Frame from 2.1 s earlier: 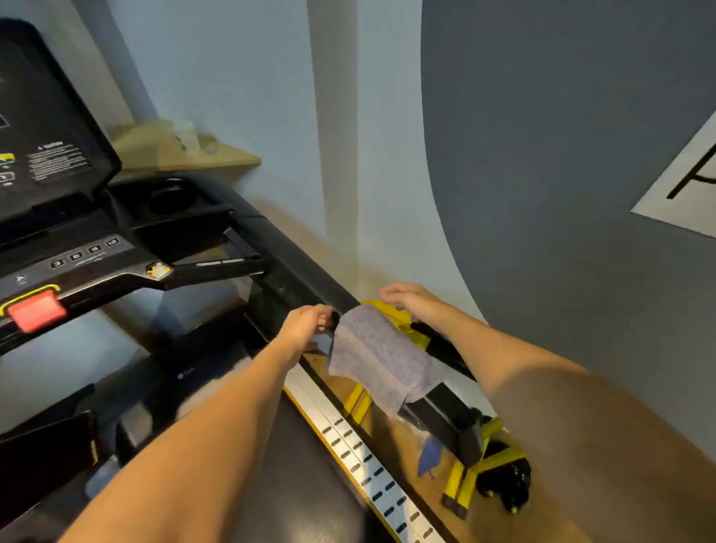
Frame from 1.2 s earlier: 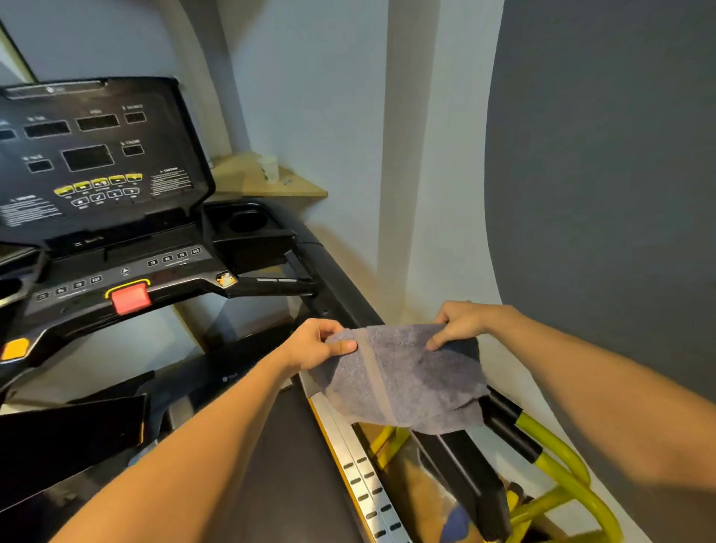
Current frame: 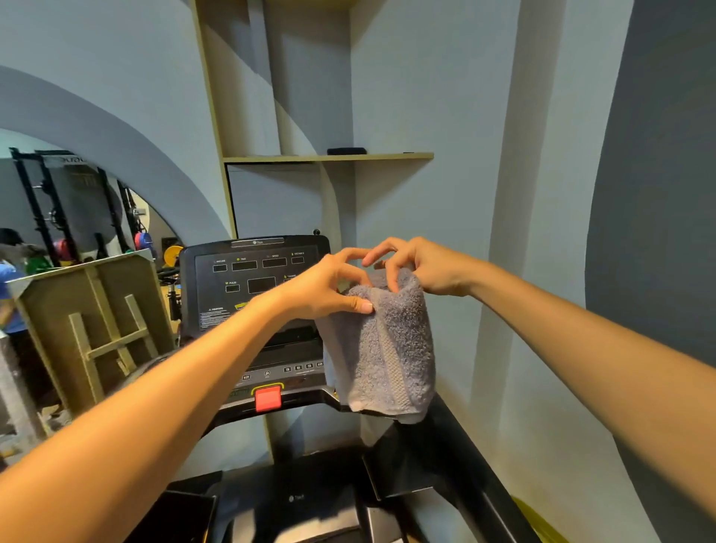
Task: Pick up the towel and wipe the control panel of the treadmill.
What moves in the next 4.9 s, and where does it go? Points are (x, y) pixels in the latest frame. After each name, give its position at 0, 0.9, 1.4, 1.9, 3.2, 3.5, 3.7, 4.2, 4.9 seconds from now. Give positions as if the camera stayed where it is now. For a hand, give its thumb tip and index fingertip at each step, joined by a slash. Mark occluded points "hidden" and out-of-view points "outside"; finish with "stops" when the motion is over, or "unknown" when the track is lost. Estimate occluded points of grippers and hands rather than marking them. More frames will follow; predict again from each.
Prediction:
gray towel: (383, 345) (255, 316) (270, 301) (303, 248) (293, 257) (276, 267) (298, 270) (285, 244) (263, 279)
left hand: (371, 308)/(374, 301) (244, 290)/(246, 281) (257, 273)/(257, 263) (290, 251)/(284, 243) (202, 265)/(190, 246) (201, 265)/(189, 247) (202, 265)/(190, 247) (198, 276)/(185, 259) (195, 293)/(182, 277)
right hand: (396, 294)/(392, 299) (279, 270)/(283, 255) (291, 256)/(288, 255) (297, 222)/(293, 216) (266, 252)/(281, 233) (254, 286)/(253, 261) (283, 283)/(290, 260) (264, 243)/(270, 227) (254, 298)/(245, 280)

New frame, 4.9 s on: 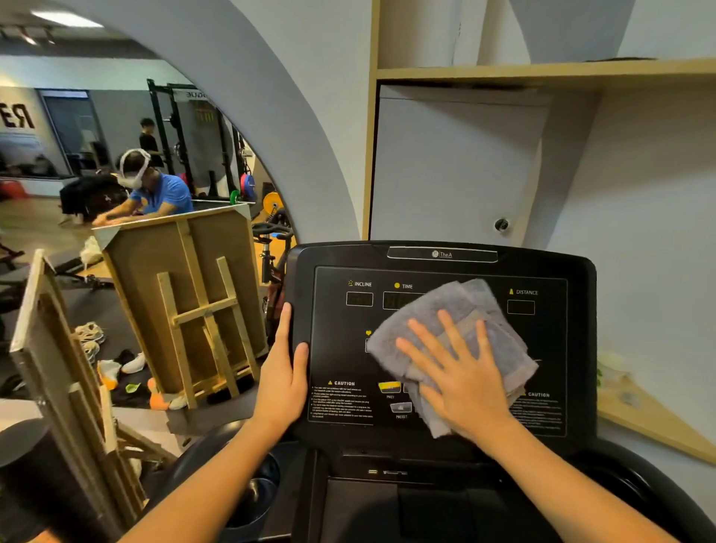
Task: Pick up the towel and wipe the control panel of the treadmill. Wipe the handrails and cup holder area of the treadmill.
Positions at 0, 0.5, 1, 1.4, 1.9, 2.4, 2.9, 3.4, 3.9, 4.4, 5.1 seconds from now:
gray towel: (453, 349) (398, 273) (334, 348) (364, 381) (496, 397) (583, 391) (561, 279) (398, 313) (426, 325) (666, 412) outside
left hand: (307, 344)/(288, 307) (284, 331)/(274, 297) (313, 244)/(325, 238) (321, 252)/(318, 240) (322, 252)/(317, 239) (321, 259)/(314, 237) (316, 301)/(293, 265) (314, 335)/(293, 283) (294, 356)/(280, 301) (297, 422)/(286, 357) outside
right hand: (419, 376)/(406, 334) (339, 271)/(343, 230) (292, 397)/(274, 359) (345, 443)/(320, 404) (473, 453)/(450, 407) (549, 403)/(548, 355) (505, 261)/(510, 227) (347, 341)/(342, 298) (421, 322)/(414, 279) (701, 404)/(661, 358) outside

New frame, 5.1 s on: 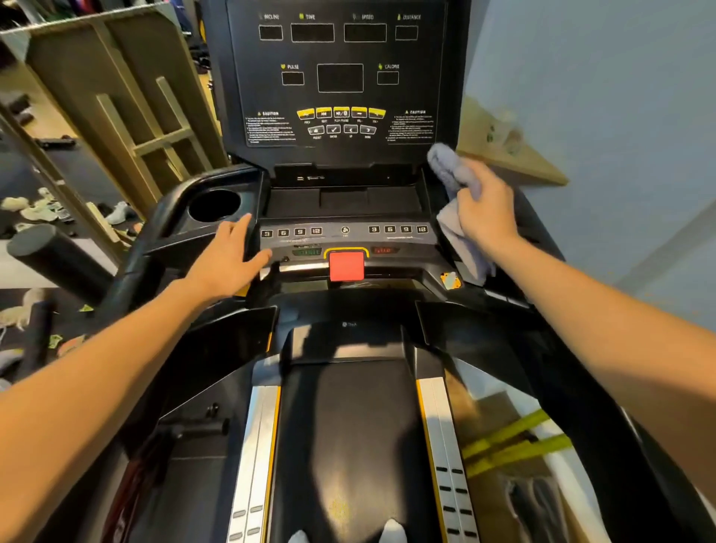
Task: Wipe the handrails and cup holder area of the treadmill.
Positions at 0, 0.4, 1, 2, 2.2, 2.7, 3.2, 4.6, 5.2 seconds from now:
gray towel: (459, 213) (449, 245) (392, 244) (262, 248) (267, 250) (432, 256) (436, 255) (349, 199) (316, 195)
left hand: (270, 257)/(246, 218) (273, 284)/(243, 236) (275, 283)/(244, 237) (253, 311)/(249, 289) (251, 311)/(247, 276) (286, 255)/(260, 215) (277, 252)/(257, 222) (274, 220)/(262, 199) (274, 219)/(265, 206)
right hand: (465, 199)/(453, 171) (408, 241)/(415, 211) (367, 281)/(347, 245) (236, 298)/(221, 270) (268, 301)/(234, 274) (445, 301)/(421, 286) (422, 274)/(423, 235) (302, 190)/(298, 182) (286, 211)/(267, 194)

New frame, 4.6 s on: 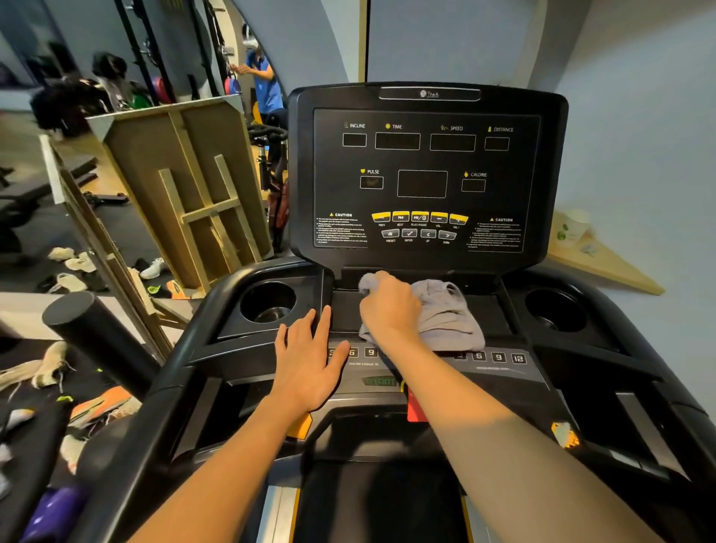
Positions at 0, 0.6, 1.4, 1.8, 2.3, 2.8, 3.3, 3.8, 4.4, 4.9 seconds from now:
gray towel: (427, 313) (389, 307) (539, 322) (564, 331) outside (668, 374) (608, 312) (574, 286) (565, 292) (580, 302)
left hand: (344, 339)/(326, 306) (344, 337)/(329, 315) (348, 342)/(321, 320) (416, 342)/(398, 310) (533, 334)/(523, 305) stops
right hand: (373, 299)/(368, 289) (354, 325)/(333, 302) (526, 359)/(495, 314) (565, 344)/(537, 323) outside/(715, 314) (635, 354)/(620, 333) (591, 279)/(586, 275) (525, 276)/(518, 269) (523, 297)/(519, 281) (555, 327)/(544, 325)

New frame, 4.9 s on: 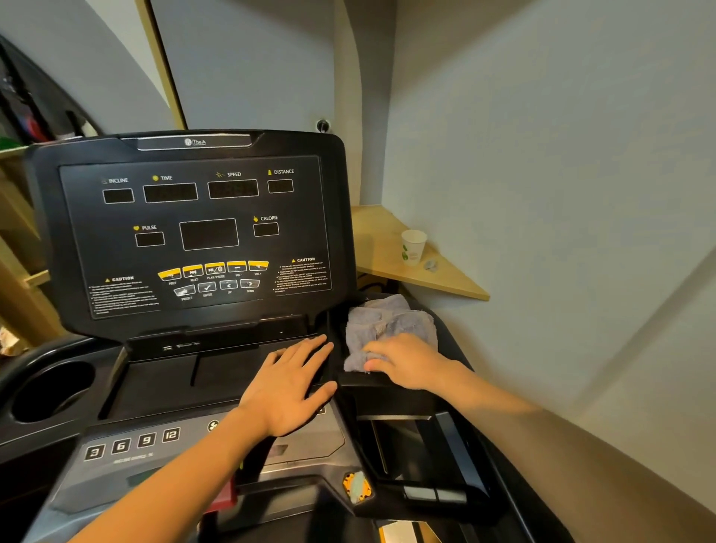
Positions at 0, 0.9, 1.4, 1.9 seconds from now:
right hand: (365, 362)/(364, 358) (369, 341)/(368, 344) (371, 343)/(372, 335) (375, 338)/(376, 334)

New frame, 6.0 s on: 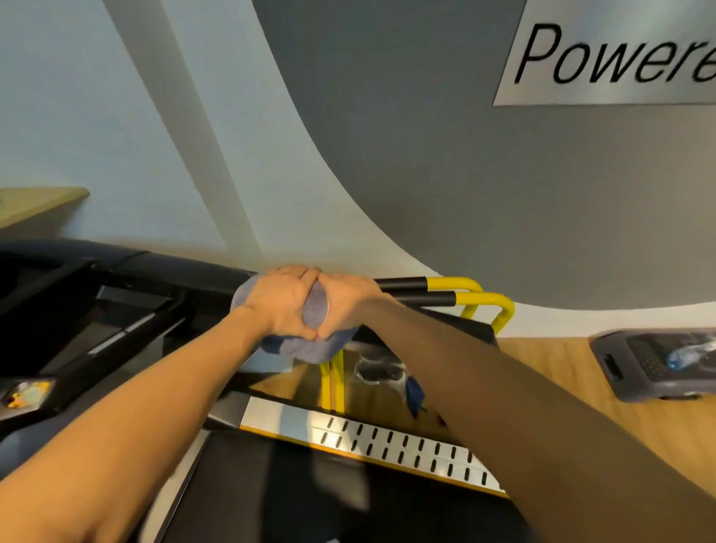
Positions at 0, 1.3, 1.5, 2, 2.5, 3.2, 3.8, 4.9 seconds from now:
gray towel: (304, 317) (432, 340) (357, 326) (198, 304) (184, 299) (117, 307) (130, 378) (128, 348)
left hand: (327, 334)/(316, 280) (442, 357)/(430, 305) (361, 343)/(352, 289) (199, 313)/(184, 258) (163, 261)/(120, 256) (85, 313)/(70, 309) (115, 384)/(72, 359) (116, 387)/(87, 357)
right hand: (311, 333)/(341, 298) (423, 359)/(428, 310) (348, 348)/(357, 296) (186, 314)/(187, 258) (187, 309)/(164, 253) (146, 338)/(72, 316) (150, 374)/(115, 346) (149, 359)/(124, 341)

